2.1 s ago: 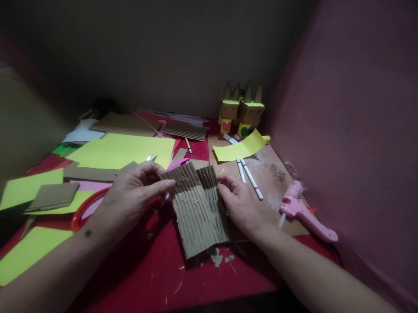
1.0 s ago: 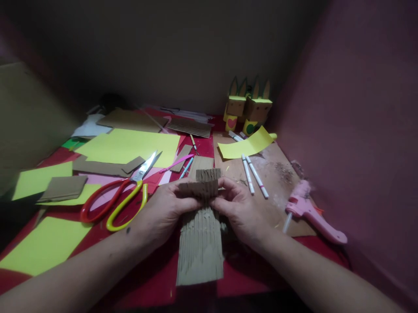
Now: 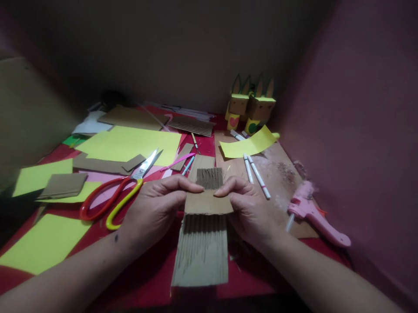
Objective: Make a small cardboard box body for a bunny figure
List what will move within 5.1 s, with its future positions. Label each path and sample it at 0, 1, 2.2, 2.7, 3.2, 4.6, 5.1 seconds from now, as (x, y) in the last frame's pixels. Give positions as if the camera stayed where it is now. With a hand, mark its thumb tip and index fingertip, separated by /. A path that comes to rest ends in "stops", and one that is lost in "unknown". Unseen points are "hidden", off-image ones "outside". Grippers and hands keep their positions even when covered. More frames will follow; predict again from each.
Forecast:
corrugated cardboard strip: (204, 230) (201, 223) (210, 209) (209, 203) (209, 193) (201, 213) (203, 219)
left hand: (196, 196)/(201, 193) (200, 192)/(195, 214) (198, 206)/(213, 201) (200, 206)/(210, 208) (196, 192)/(206, 195) (204, 203)/(192, 223) (203, 203)/(200, 222)
right hand: (218, 201)/(222, 196) (206, 199)/(206, 199) (215, 182)/(219, 182) (214, 208)/(213, 173) (207, 212)/(204, 175) (203, 212)/(213, 223) (202, 214)/(210, 229)

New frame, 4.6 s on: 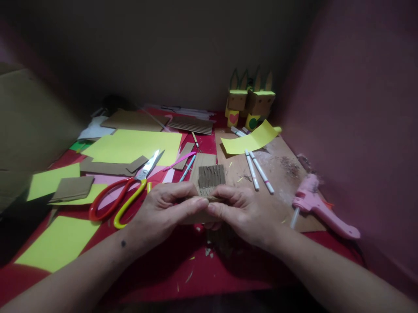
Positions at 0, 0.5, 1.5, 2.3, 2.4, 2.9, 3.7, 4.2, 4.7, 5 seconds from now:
corrugated cardboard strip: (203, 210) (206, 216) (204, 189) (212, 184) (211, 184) (209, 208) (203, 186) (208, 198) (199, 195) (199, 181)
left hand: (206, 200)/(195, 220) (205, 200)/(203, 219) (210, 203)/(209, 211) (204, 196)/(194, 209) (204, 197)/(199, 208) (205, 192)/(200, 212) (190, 175)/(203, 169) (205, 197)/(207, 164) (186, 167)/(193, 176) (193, 175)/(202, 174)
right hand: (205, 208)/(215, 219) (205, 211)/(213, 225) (202, 199)/(203, 197) (209, 196)/(216, 208) (209, 194)/(210, 196) (206, 200)/(211, 210) (218, 195)/(217, 191) (217, 207)/(216, 157) (214, 213)/(207, 193) (207, 195)/(220, 190)

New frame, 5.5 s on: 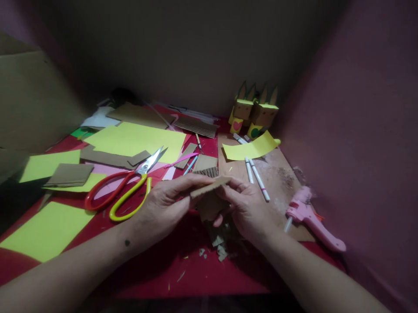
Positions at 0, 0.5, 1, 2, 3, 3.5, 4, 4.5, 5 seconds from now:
corrugated cardboard strip: (210, 197) (210, 192) (209, 195) (212, 198) (210, 192) (212, 189) (209, 188) (217, 212) (214, 195)
left hand: (203, 193)/(217, 185) (205, 188)/(208, 177) (213, 200)/(205, 206) (209, 192)/(199, 207) (212, 194)/(196, 210) (209, 186)/(199, 201) (212, 192)/(207, 200) (215, 219)/(195, 219) (214, 208)/(215, 189)
right hand: (212, 189)/(209, 185) (216, 188)/(216, 175) (210, 193)/(214, 195) (203, 210)/(211, 192) (212, 197)/(208, 174) (210, 200)/(207, 169) (210, 197)/(210, 167) (212, 197)/(214, 205) (215, 191)/(209, 181)

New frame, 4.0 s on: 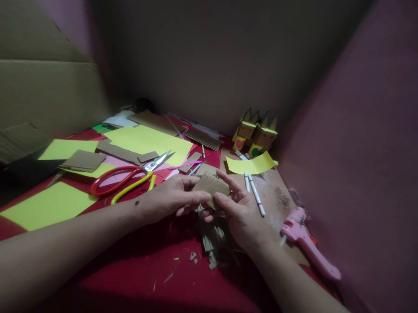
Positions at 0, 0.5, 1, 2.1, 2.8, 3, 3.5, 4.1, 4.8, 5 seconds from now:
corrugated cardboard strip: (211, 190) (215, 213) (216, 195) (224, 186) (217, 203) (235, 179) (234, 190) (230, 194) (226, 187) (227, 189)
corrugated cardboard strip: (213, 230) (213, 230) (213, 230) (213, 230) (213, 230) (213, 230) (212, 208) (199, 166) (201, 149) (208, 158)
left hand: (213, 193)/(206, 202) (213, 219)/(194, 217) (214, 205)/(217, 189) (212, 192)/(211, 185) (208, 207)/(207, 206) (203, 185)/(205, 180) (205, 187)/(199, 190) (211, 175)/(202, 187) (191, 147)/(192, 130) (197, 158)/(203, 136)
right hand: (212, 196)/(213, 173) (213, 198)/(213, 207) (217, 191)/(211, 184) (229, 179)/(208, 182) (222, 185)/(220, 182) (235, 179)/(235, 177) (232, 182)/(232, 177) (233, 180)/(232, 171) (236, 179)/(234, 174) (234, 179)/(231, 174)

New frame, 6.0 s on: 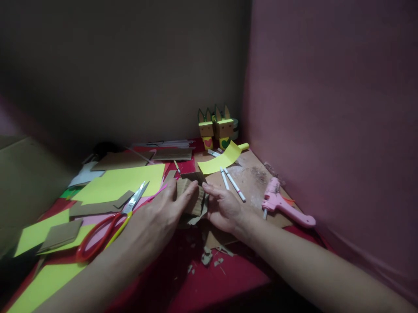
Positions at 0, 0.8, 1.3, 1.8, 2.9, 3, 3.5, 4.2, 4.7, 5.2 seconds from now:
corrugated cardboard strip: (201, 209) (201, 210) (204, 198) (203, 207) (203, 180) (203, 180) (201, 208) (202, 205) (207, 232) (207, 232)
corrugated cardboard strip: (190, 197) (193, 196) (194, 197) (195, 195) (194, 192) (195, 192) (195, 193) (170, 193) (175, 202) (199, 210)
left hand: (164, 206)/(194, 183) (177, 206)/(199, 184) (188, 217)/(200, 187) (187, 209)/(199, 188) (184, 210)/(201, 188) (184, 210)/(202, 188) (172, 203)/(195, 182) (170, 184)/(173, 178) (179, 192)/(181, 183) (196, 225)/(202, 198)
right hand: (199, 185)/(197, 180) (198, 181)/(199, 187) (207, 171)/(193, 177) (209, 170)/(192, 175) (208, 173)/(190, 169) (208, 173)/(190, 168) (202, 181)/(198, 177) (204, 187)/(201, 186) (203, 189)/(204, 175) (201, 179)/(201, 180)

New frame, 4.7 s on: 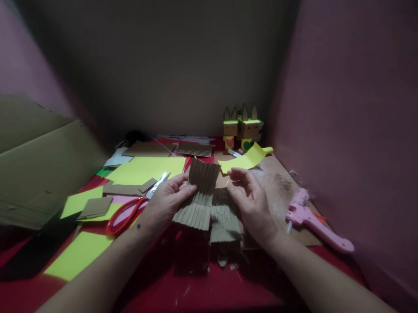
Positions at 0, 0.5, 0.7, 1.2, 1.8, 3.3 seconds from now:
corrugated cardboard strip: (199, 196) (222, 208) (224, 202) (221, 202) (205, 237) (229, 179)
red and yellow scissors: (138, 203) (138, 203) (138, 203) (138, 203) (138, 203) (167, 238)
left hand: (204, 186)/(204, 178) (218, 223)/(225, 196) (216, 224)/(222, 211) (209, 221)/(204, 228) (181, 189)/(194, 188) (167, 238)/(178, 211)
right hand: (226, 188)/(229, 173) (227, 177)/(226, 178) (233, 174)/(231, 173) (231, 175)/(228, 175) (199, 241)/(188, 222) (219, 185)/(225, 168)

